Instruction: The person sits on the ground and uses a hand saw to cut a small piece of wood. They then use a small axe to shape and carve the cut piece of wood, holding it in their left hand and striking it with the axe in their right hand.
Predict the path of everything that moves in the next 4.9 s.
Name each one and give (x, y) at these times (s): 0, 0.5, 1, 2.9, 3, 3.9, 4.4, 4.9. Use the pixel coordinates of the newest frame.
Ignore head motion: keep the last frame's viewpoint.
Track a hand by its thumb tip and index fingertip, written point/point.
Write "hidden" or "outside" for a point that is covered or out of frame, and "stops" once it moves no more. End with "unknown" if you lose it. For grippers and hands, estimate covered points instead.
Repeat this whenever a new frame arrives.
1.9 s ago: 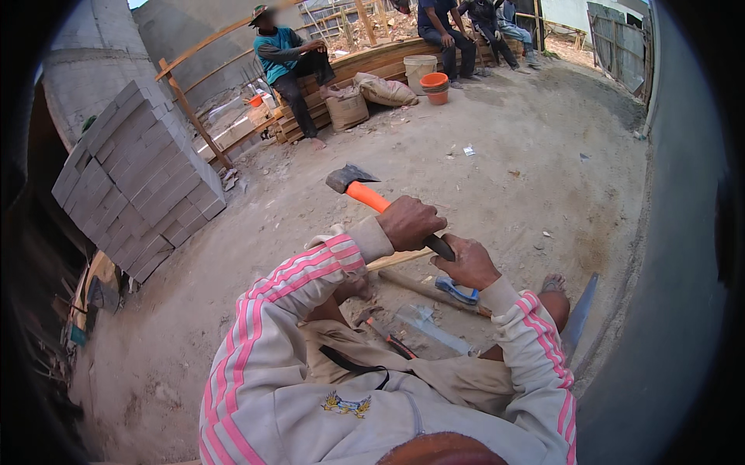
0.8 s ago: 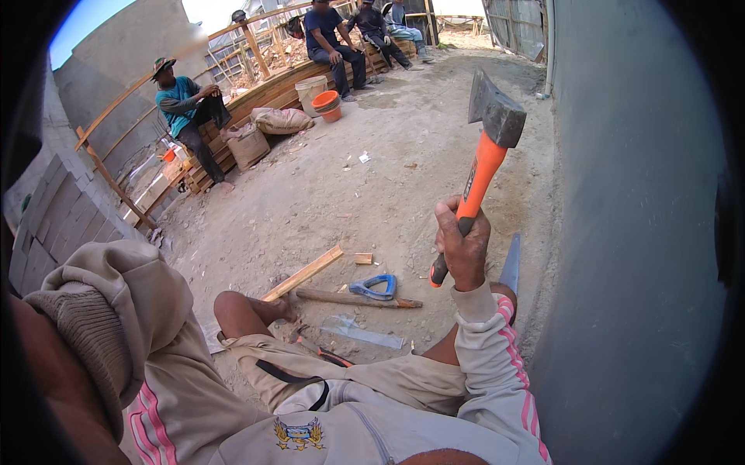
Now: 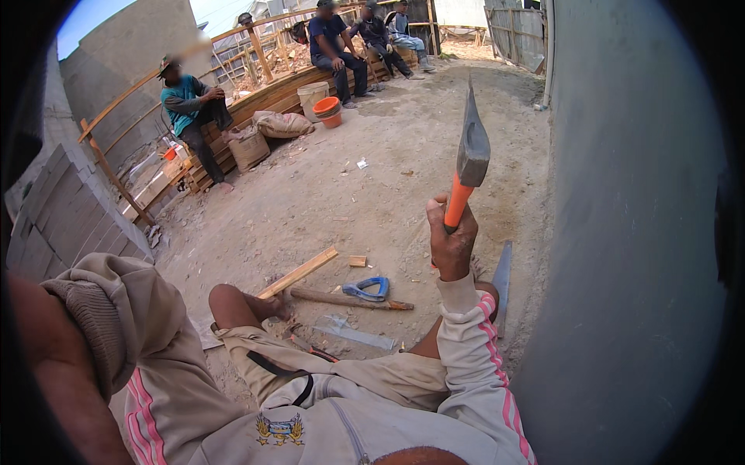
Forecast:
small axe with orange and black handle: (459, 203) (471, 207) (450, 196) (457, 225) stops
right hand: (427, 204)/(433, 205) (440, 201)/(439, 204) (430, 195)/(433, 191) (467, 193)/(467, 194) (468, 192)/(467, 195) (462, 194)/(463, 192) (468, 194)/(469, 193) (470, 192)/(470, 195)

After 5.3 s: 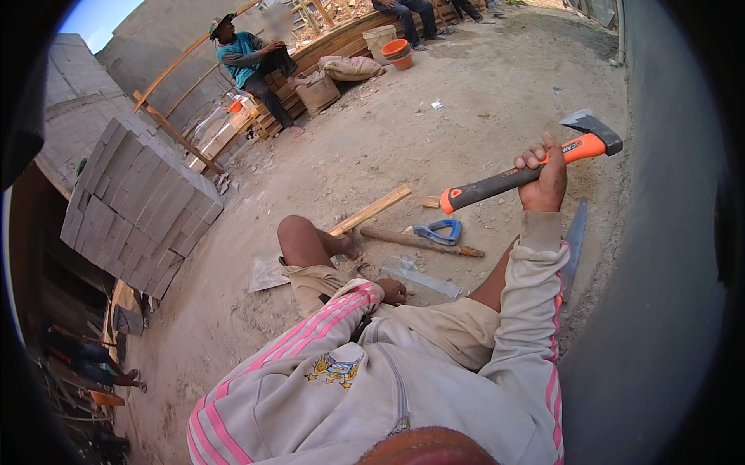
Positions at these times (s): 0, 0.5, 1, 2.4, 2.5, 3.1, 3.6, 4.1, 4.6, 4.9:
small axe with orange and black handle: (536, 167) (525, 174) (511, 174) (462, 181) (462, 178) (464, 179) (415, 161) (349, 195) (356, 209) (355, 205)
shovel with pale wooden handle: (356, 219) (356, 219) (374, 220) (265, 159) (271, 151) (359, 120) (340, 140) (333, 166) (333, 175) (335, 176)
left hand: (402, 302)/(402, 299) (387, 242)/(383, 240) (396, 215)/(387, 194) (242, 117)/(243, 117) (243, 114)/(245, 114) (351, 120)/(349, 102) (314, 146)/(319, 120) (315, 180)/(293, 161) (316, 193)/(292, 171) (323, 196)/(296, 171)
right hand: (547, 136)/(547, 139) (536, 133)/(543, 141) (508, 132)/(508, 129) (446, 152)/(453, 154) (446, 153)/(452, 155) (447, 160)/(456, 160) (399, 147)/(409, 131) (328, 199)/(335, 181) (328, 213)/(334, 198) (329, 213)/(335, 200)

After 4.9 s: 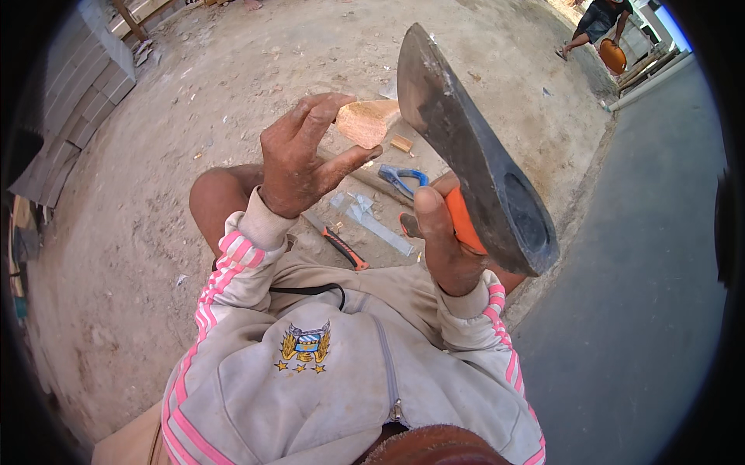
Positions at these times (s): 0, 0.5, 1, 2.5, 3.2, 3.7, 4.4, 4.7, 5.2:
small axe with orange and black handle: (463, 216) (440, 211) (449, 214) (474, 243) (478, 245) (448, 221) (449, 227) (448, 224) (462, 237)
shovel with pale wooden handle: (378, 114) (371, 117) (380, 118) (392, 118) (396, 122) (387, 127) (390, 136) (396, 134) (402, 136)
left hand: (374, 150)/(353, 98) (375, 153)/(353, 101) (380, 159)/(358, 110) (382, 159)/(366, 109) (382, 166)/(368, 116) (383, 165)/(372, 116) (386, 179)/(377, 130) (392, 180)/(383, 131) (395, 189)/(390, 140)
right hand: (403, 200)/(421, 184) (394, 207)/(412, 188) (396, 211)/(400, 193) (414, 217)/(432, 203) (423, 215)/(439, 199) (411, 215)/(431, 197) (417, 211)/(434, 196) (415, 211)/(435, 196) (421, 221)/(441, 204)

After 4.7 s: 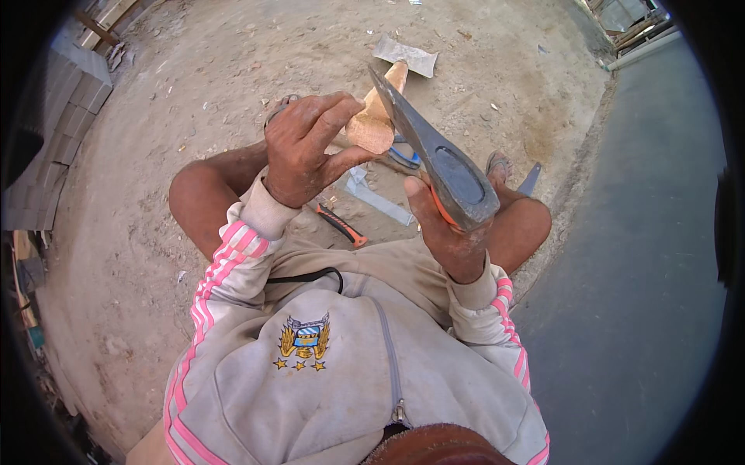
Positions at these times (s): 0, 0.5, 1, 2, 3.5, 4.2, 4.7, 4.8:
small axe with orange and black handle: (445, 203) (461, 216) (491, 247) (477, 247) (449, 220) (449, 219) (472, 235) (466, 232)
shovel with pale wooden handle: (377, 103) (385, 105) (393, 105) (392, 110) (397, 109) stops
left hand: (378, 156)/(361, 102) (383, 165)/(371, 112) (385, 169)/(373, 115) (381, 177)/(375, 128) (386, 180)/(387, 137) (385, 183)/(387, 143) (386, 179)/(387, 137) (388, 176)/(388, 136)
right hand: (406, 190)/(428, 171) (413, 201)/(435, 180) (424, 218)/(448, 202) (422, 223)/(439, 210) (416, 209)/(432, 199) (415, 210)/(431, 199) (424, 213)/(440, 202) (423, 211)/(438, 200)

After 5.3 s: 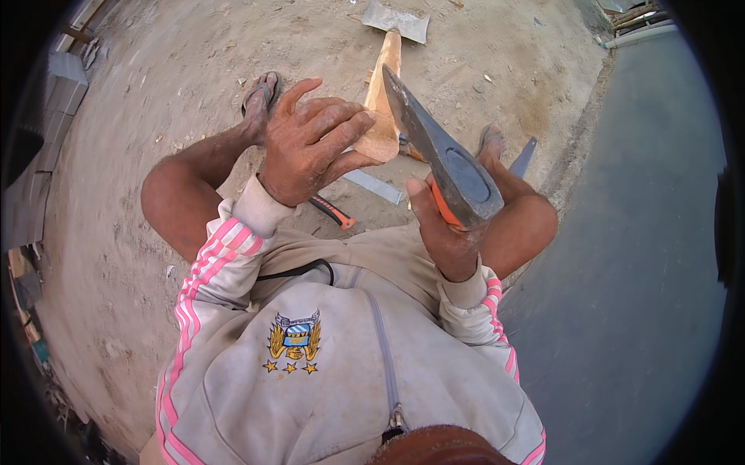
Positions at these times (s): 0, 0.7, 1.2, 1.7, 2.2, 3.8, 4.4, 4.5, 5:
small axe with orange and black handle: (447, 203) (456, 200) (441, 186) (463, 200) (443, 186) (443, 198) (444, 216) (449, 220) (415, 175)
shovel with pale wooden handle: (381, 86) (381, 81) (380, 81) (387, 81) (392, 76) (399, 67) (363, 63) (364, 65) (366, 53)
left hand: (372, 162)/(371, 120) (370, 156)/(369, 108) (368, 156)/(369, 115) (373, 154)/(375, 113) (378, 153)/(379, 114) (367, 133)/(360, 72) (348, 129)/(333, 72) (347, 126)/(333, 70) (351, 117)/(339, 66)
right hand: (408, 187)/(425, 173) (413, 185)/(426, 175) (405, 173)/(419, 164) (414, 180)/(426, 171) (411, 172)/(426, 163) (407, 185)/(423, 164) (378, 195)/(404, 174) (380, 192)/(404, 173) (374, 166)/(394, 151)

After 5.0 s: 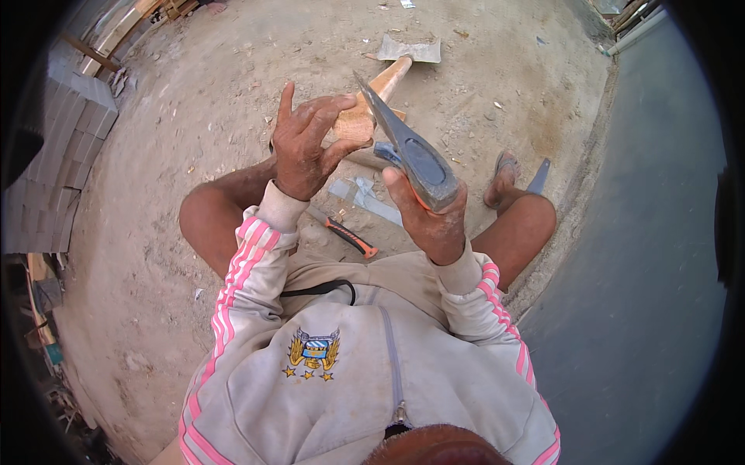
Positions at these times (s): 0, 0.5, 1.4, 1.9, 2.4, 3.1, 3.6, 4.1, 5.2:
small axe with orange and black handle: (421, 192) (433, 202) (459, 216) (429, 183) (460, 200) (457, 200) (429, 180) (432, 176) (469, 182)
shovel with pale wooden handle: (375, 92) (369, 95) (371, 97) (379, 92) (385, 95) (383, 96) (381, 98) (363, 91) (289, 47)
left hand: (367, 147)/(354, 104) (366, 151)/(349, 107) (371, 152)/(352, 108) (376, 150)/(363, 108) (381, 150)/(369, 108) (380, 153)/(369, 111) (377, 153)/(366, 111) (356, 136)/(336, 97) (256, 86)/(233, 41)
right hand: (386, 185)/(402, 172) (390, 197)/(406, 184) (400, 186)/(414, 172) (397, 174)/(410, 167) (412, 179)/(425, 168) (410, 177)/(423, 169) (399, 170)/(410, 158) (407, 158)/(412, 166) (473, 156)/(482, 119)

